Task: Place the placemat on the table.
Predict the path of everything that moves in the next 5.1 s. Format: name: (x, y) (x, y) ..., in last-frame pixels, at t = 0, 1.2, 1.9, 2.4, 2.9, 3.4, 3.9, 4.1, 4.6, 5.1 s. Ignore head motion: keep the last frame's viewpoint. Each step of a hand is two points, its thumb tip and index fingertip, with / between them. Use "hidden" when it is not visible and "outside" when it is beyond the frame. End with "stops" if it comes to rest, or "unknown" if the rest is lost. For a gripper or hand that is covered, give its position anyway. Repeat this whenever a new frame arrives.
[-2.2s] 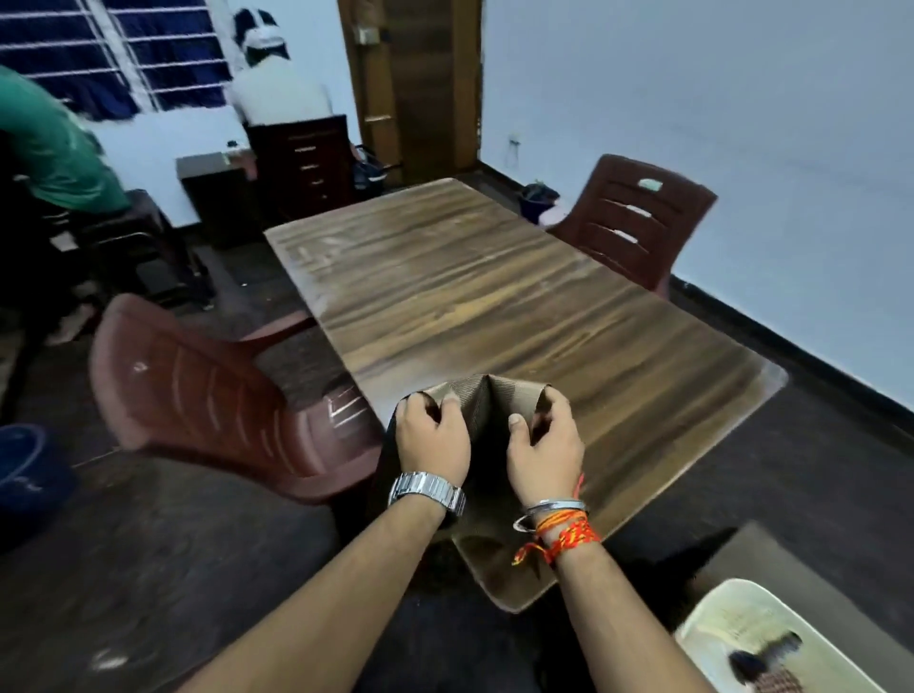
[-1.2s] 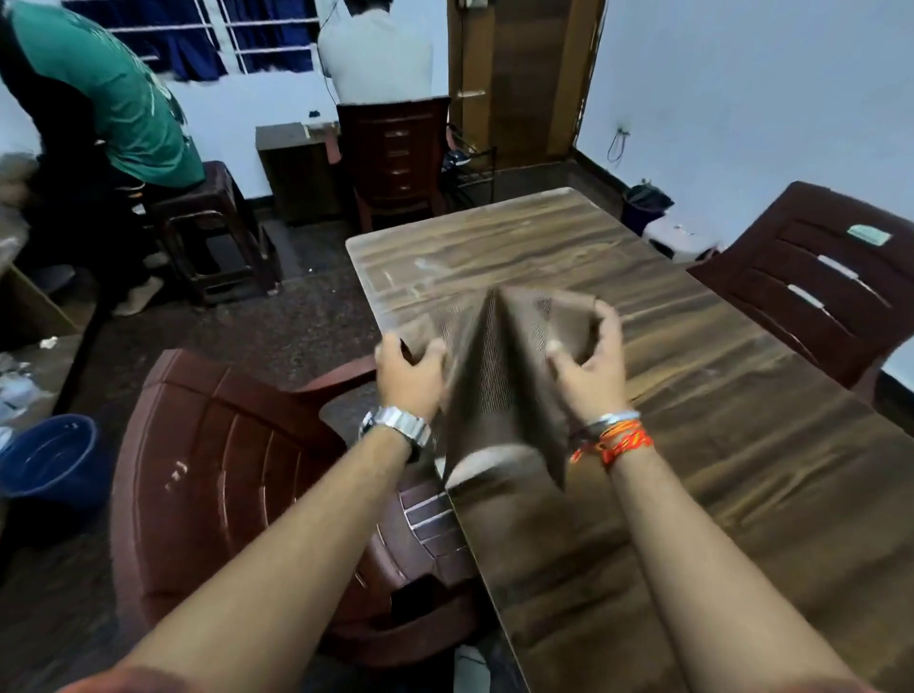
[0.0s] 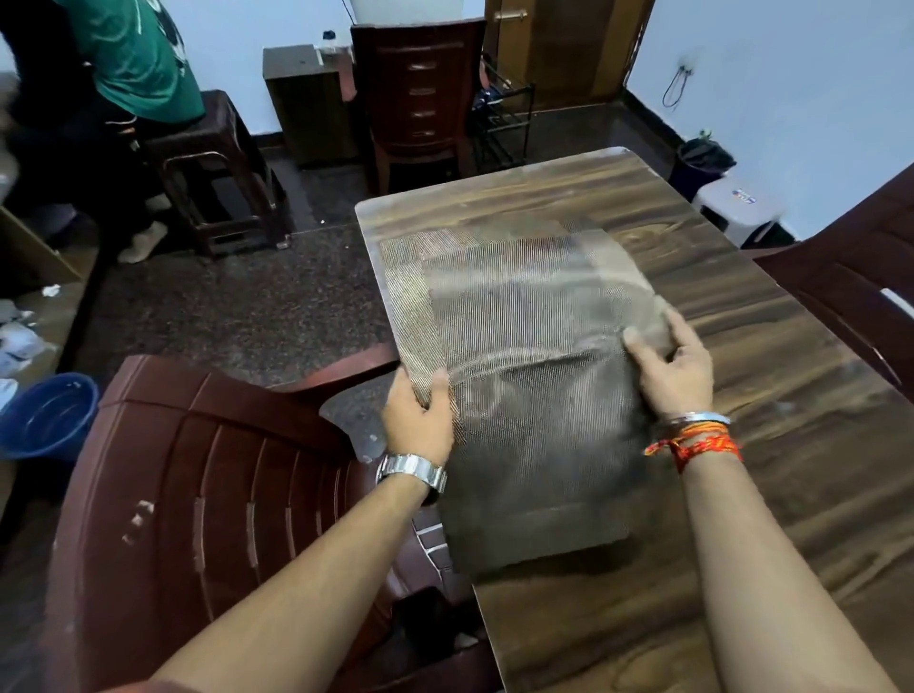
grey woven placemat with beige border: (536, 374) (526, 421) stops
left hand: (437, 370)/(426, 369) (523, 511)/(481, 418) (524, 514)/(480, 419) (522, 515)/(480, 421) (525, 517)/(479, 421) (530, 498)/(480, 414) (582, 563)/(568, 475) outside/(635, 620) outside unknown
right hand: (621, 331)/(648, 302) (493, 432)/(521, 396) (497, 433)/(523, 398) (500, 434)/(524, 400) (522, 439)/(522, 397) (552, 424)/(590, 383) (608, 563)/(677, 522) outside outside unknown

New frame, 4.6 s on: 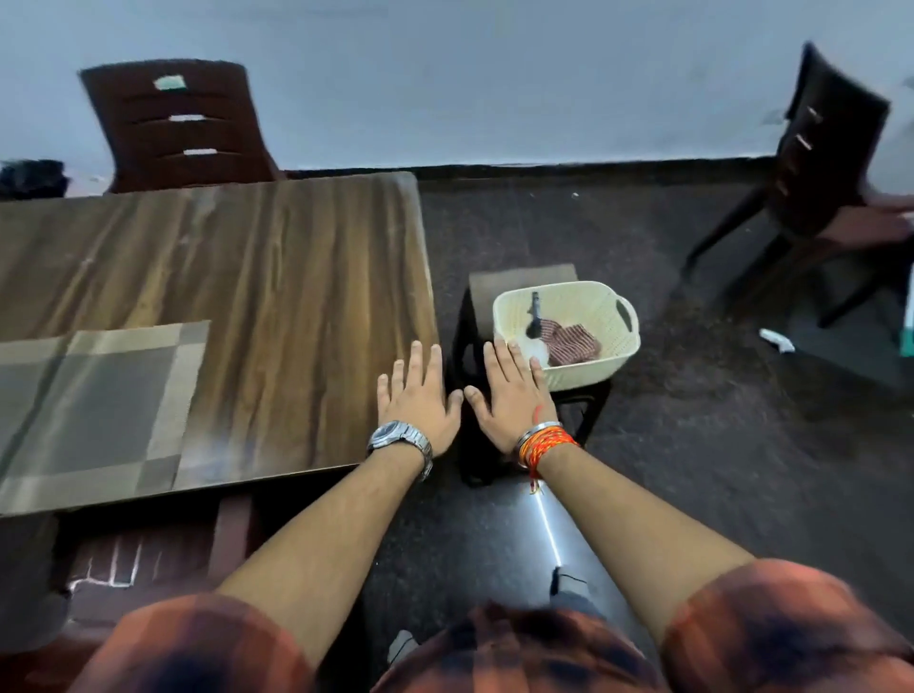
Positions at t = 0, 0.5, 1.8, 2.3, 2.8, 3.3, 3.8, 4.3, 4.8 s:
grey woven placemat with beige border: (521, 280) (521, 280) (521, 280) (521, 282) (481, 180) (454, 138) (417, 118) (348, 112) (276, 114)
left hand: (456, 389)/(432, 344) (610, 348)/(580, 313) (586, 251)/(552, 255) (570, 240)/(537, 248) (477, 153)/(453, 185) (418, 134)/(424, 173) (411, 126)/(422, 155) (317, 119)/(310, 144) (244, 141)/(235, 139)
right hand: (471, 386)/(490, 344) (643, 349)/(650, 313) (576, 259)/(558, 254) (562, 266)/(552, 265) (509, 133)/(508, 134) (463, 59)/(458, 64) (414, 67)/(406, 58) (325, 54)/(330, 55) (247, 82)/(255, 71)

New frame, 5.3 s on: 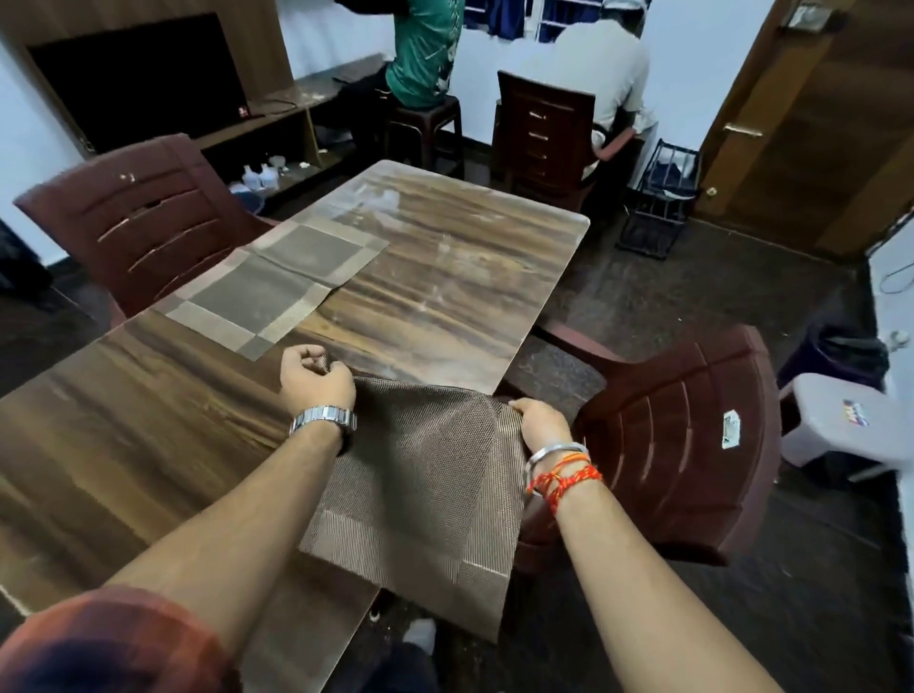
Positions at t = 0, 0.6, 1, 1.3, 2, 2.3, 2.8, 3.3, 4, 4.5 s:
grey woven placemat with beige border: (426, 450) (435, 365) (430, 359) (443, 322) stops
left hand: (331, 370)/(325, 354) (422, 338)/(394, 323) (459, 359)/(429, 336) (463, 343)/(433, 322) (470, 326)/(440, 306) (471, 326)/(440, 307) (470, 328)/(441, 307) (470, 327)/(440, 305) (453, 333)/(417, 300) (410, 368)/(368, 334)
right hand: (510, 402)/(509, 408) (488, 370)/(520, 360) (453, 392)/(465, 363) (457, 371)/(468, 348) (462, 355)/(474, 330) (462, 356)/(474, 330) (462, 357)/(475, 334) (461, 355)/(475, 335) (466, 357)/(488, 337) (450, 377)/(471, 349)

